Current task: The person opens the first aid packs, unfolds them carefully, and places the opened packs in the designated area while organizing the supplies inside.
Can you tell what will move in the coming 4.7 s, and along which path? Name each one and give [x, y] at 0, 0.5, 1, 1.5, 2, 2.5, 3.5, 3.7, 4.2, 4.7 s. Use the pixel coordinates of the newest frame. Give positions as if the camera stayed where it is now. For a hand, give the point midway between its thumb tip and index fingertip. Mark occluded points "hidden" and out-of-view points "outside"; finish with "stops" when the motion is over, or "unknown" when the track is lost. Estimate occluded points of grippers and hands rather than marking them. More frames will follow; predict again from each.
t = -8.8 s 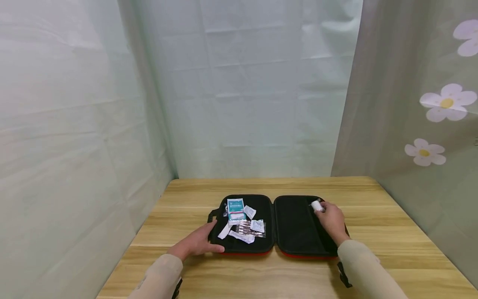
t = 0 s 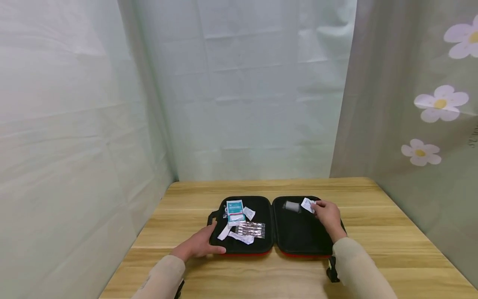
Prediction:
small white square wipe packet: [308, 205] [313, 207] [317, 210] [317, 212] [312, 216] [308, 217] [303, 217] [300, 218] stops
right hand: [306, 206] [311, 207] [314, 210] [315, 212] [310, 216] [308, 219] [303, 214] [303, 212] [304, 209] [298, 204]

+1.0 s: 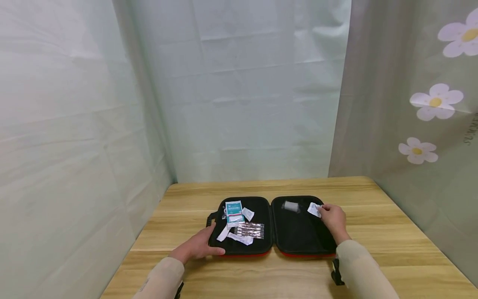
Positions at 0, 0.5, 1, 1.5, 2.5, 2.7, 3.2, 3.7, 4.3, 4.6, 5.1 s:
small white square wipe packet: [315, 209] [315, 212] [311, 216] [307, 217] [302, 217] [299, 217] stops
right hand: [313, 209] [313, 212] [309, 216] [307, 219] [302, 214] [302, 212] [303, 209] [297, 204] [271, 210] [258, 221] [246, 231]

